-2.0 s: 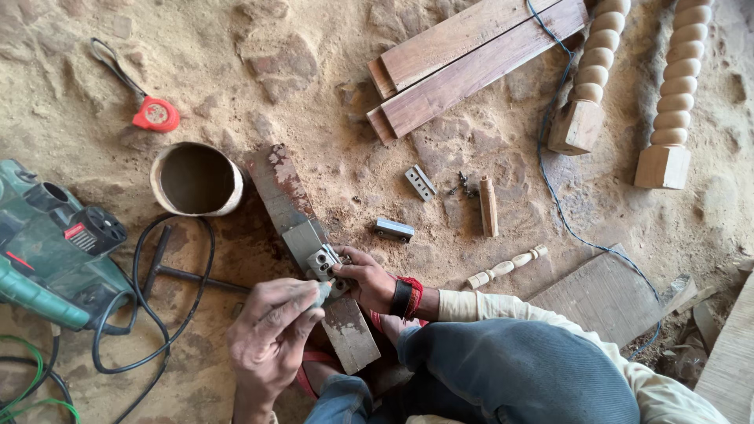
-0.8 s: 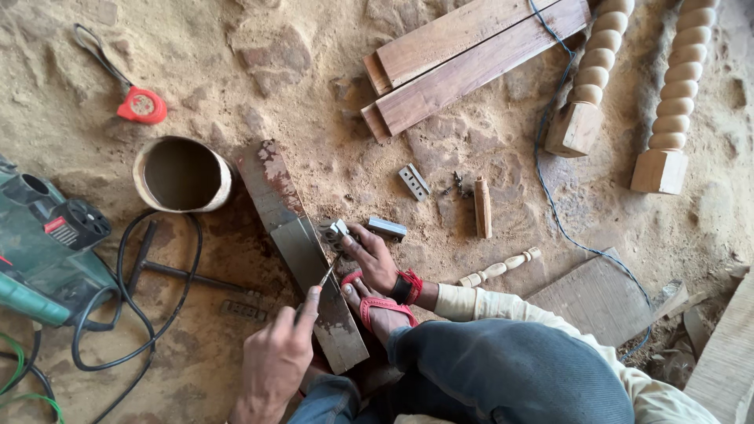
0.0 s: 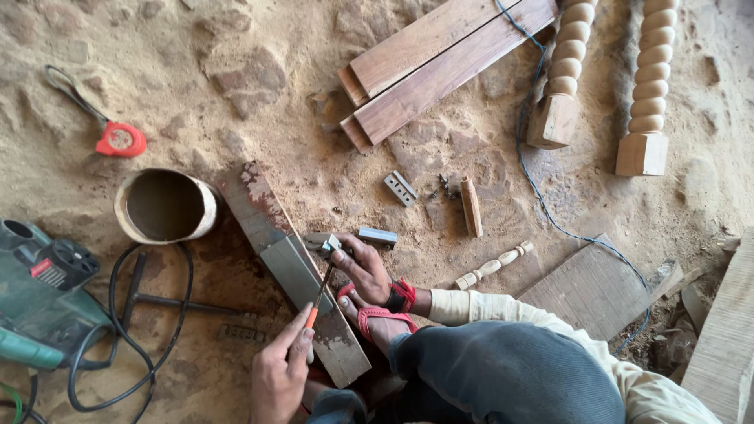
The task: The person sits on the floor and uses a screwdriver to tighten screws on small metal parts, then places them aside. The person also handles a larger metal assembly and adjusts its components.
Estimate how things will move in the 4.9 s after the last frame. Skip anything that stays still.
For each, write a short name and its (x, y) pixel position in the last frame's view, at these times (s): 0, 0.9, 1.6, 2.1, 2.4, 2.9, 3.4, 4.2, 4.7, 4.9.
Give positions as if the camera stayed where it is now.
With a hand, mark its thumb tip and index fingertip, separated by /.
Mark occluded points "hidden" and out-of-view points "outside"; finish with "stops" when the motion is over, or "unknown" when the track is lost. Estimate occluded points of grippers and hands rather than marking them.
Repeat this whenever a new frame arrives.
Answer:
right hand: (337, 253)/(323, 240) (336, 255)/(325, 241) (335, 254)/(324, 240) (335, 253)/(324, 239) (336, 251)/(324, 238) (339, 254)/(324, 239) (339, 251)/(325, 238) (336, 251)/(325, 237) (337, 254)/(325, 241) (355, 249)/(330, 237)

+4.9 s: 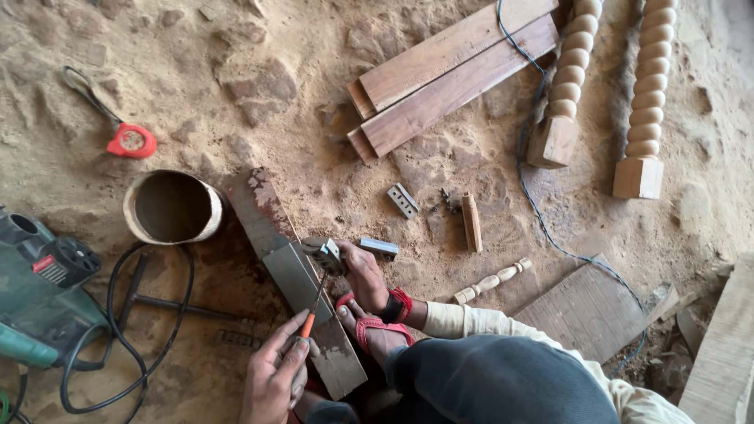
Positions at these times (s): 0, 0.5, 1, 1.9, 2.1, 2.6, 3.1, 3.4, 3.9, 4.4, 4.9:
screwdriver with orange and dark green handle: (307, 324) (308, 328) (311, 327) (301, 328) (242, 335) (290, 325) (300, 326) (302, 328) (307, 333) stops
rectangular metal jig frame: (331, 253) (331, 255) (329, 256) (337, 253) (345, 254) (339, 264) (343, 266) (337, 266) stops
perforated metal clamp plate with screws: (324, 256) (325, 258) (324, 258) (329, 257) (337, 257) (330, 268) (333, 271) stops
left hand: (303, 341)/(305, 313) (307, 343)/(309, 318) (316, 343)/(309, 313) (302, 342)/(300, 319) (245, 353)/(237, 335) (292, 341)/(289, 315) (305, 340)/(301, 314) (305, 340)/(303, 314) (292, 339)/(315, 325) (294, 342)/(319, 329) (296, 343)/(321, 328)
right hand: (354, 257)/(329, 245) (339, 265)/(328, 252) (336, 261)/(324, 252) (342, 244)/(324, 244) (351, 241)/(328, 242) (347, 240)/(320, 251) (346, 246)/(316, 251) (344, 253)/(315, 251) (345, 260)/(317, 248) (343, 262)/(321, 259) (342, 264)/(321, 260)

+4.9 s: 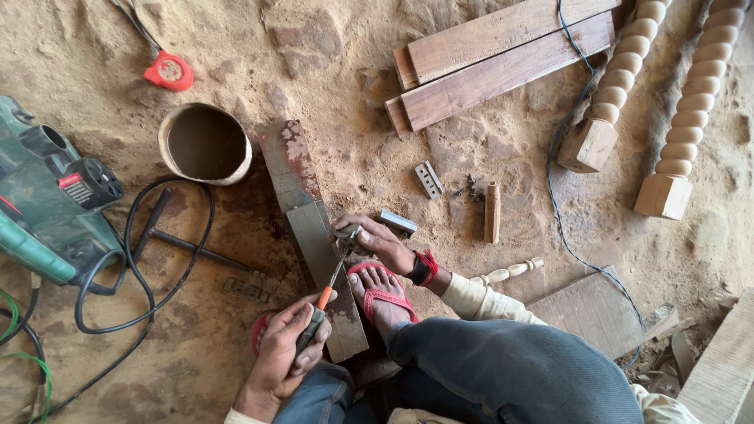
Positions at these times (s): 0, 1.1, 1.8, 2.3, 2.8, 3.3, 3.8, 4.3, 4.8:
screwdriver with orange and dark green handle: (324, 298) (326, 302) (307, 293) (233, 273) stops
rectangular metal jig frame: (351, 238) (353, 243) (356, 227) (357, 236) (353, 265) (361, 270) (364, 270) (362, 271) (362, 257)
perforated metal clamp plate with screws: (346, 243) (348, 247) (350, 233) (346, 243) (345, 274) (353, 279) (355, 278) (350, 280) (255, 252)
left hand: (305, 304)/(330, 293) (314, 308)/(335, 296) (294, 308)/(311, 296) (317, 290)/(280, 243) (345, 294)/(336, 243) (356, 298)/(352, 245) (347, 284)/(354, 248) (352, 296)/(345, 247) (276, 271)/(233, 227)
right hand: (361, 233)/(339, 227) (365, 242)/(341, 239) (364, 220)/(344, 209) (371, 208)/(333, 218) (354, 215)/(323, 245) (358, 208)/(327, 241) (356, 215)/(334, 247) (354, 216)/(336, 249) (368, 203)/(348, 240)

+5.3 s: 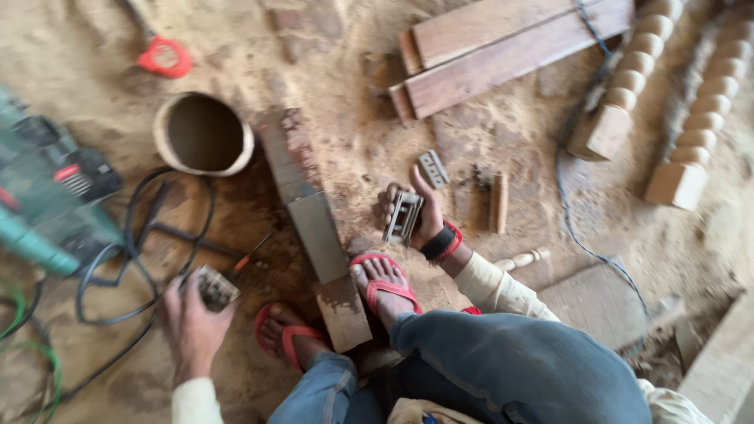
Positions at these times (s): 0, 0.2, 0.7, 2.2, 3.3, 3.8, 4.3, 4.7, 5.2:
rectangular metal jig frame: (403, 217) (416, 207) (409, 213) (423, 194) (439, 185) (428, 186) (438, 181) (488, 165) (501, 165)
perforated metal clamp plate with screws: (216, 287) (207, 303) (204, 290) hidden (218, 284) stops
left hand: (235, 302)/(199, 273) (230, 313)/(188, 283) (226, 287)/(204, 268) (446, 221)/(443, 200) (458, 194)/(450, 191) (393, 192)/(389, 182) (421, 222)/(410, 207) (356, 200)/(349, 188) (345, 183)/(345, 171)
right hand: (417, 165)/(394, 200) (434, 156)/(409, 188) (426, 165)/(410, 185) (440, 170)/(420, 181) (455, 159)/(428, 176) (459, 148)/(438, 163) (468, 140)/(451, 156) (526, 131)/(509, 145) (540, 136)/(520, 142)

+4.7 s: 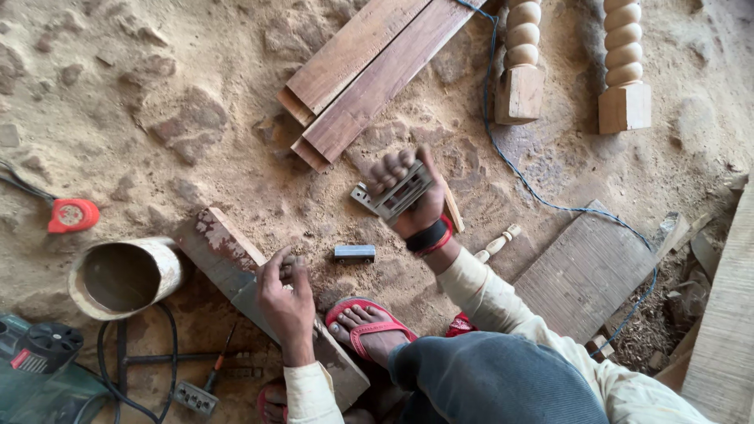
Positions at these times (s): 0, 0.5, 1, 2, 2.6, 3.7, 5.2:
rectangular metal jig frame: (401, 192) (419, 183) (385, 195) (376, 230) (370, 233) (359, 242) (337, 311)
slotted metal blade plate: (240, 371) (240, 371) (240, 371) hidden (273, 313) (267, 313) (320, 331)
left hand: (301, 265)/(291, 256) (274, 261)/(269, 251) (211, 422)/(210, 410) unknown
right hand: (424, 145)/(410, 168) (445, 141)/(425, 157) (399, 151)/(387, 173) (389, 177)/(376, 203) (381, 184)/(368, 207) (363, 196)/(355, 220) (306, 260)/(303, 288)

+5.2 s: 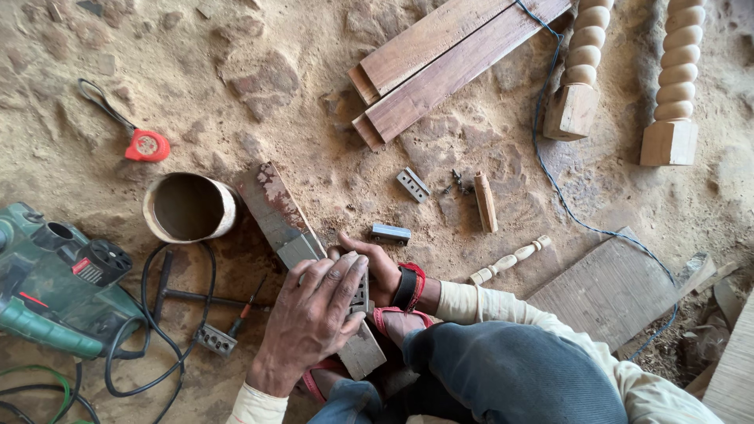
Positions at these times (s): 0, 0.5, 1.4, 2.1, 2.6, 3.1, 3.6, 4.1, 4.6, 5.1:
rectangular metal jig frame: (365, 286) (364, 285) (365, 282) (368, 279) (368, 283) (364, 282) (350, 280) (352, 282) (370, 241) (356, 253)
slotted metal blade plate: (357, 294) (356, 291) (356, 290) (362, 286) (360, 289) (356, 288) (352, 277) (355, 280) (371, 240) (356, 253)
left hand: (363, 314)/(361, 258) (359, 311)/(355, 262) (363, 312)/(353, 263) (369, 315)/(357, 263) (364, 312)/(357, 262) (365, 314)/(353, 262) (363, 303)/(340, 256) (367, 311)/(331, 248) (226, 304)/(216, 297) (250, 330)/(235, 316)
right hand: (344, 233)/(338, 258) (344, 232)/(337, 259) (346, 225)/(336, 258) (356, 215)/(339, 260) (351, 217)/(339, 263) (350, 219)/(334, 261) (348, 222)/(326, 261) (348, 222)/(327, 264) (378, 196)/(354, 221) (360, 210)/(341, 233)

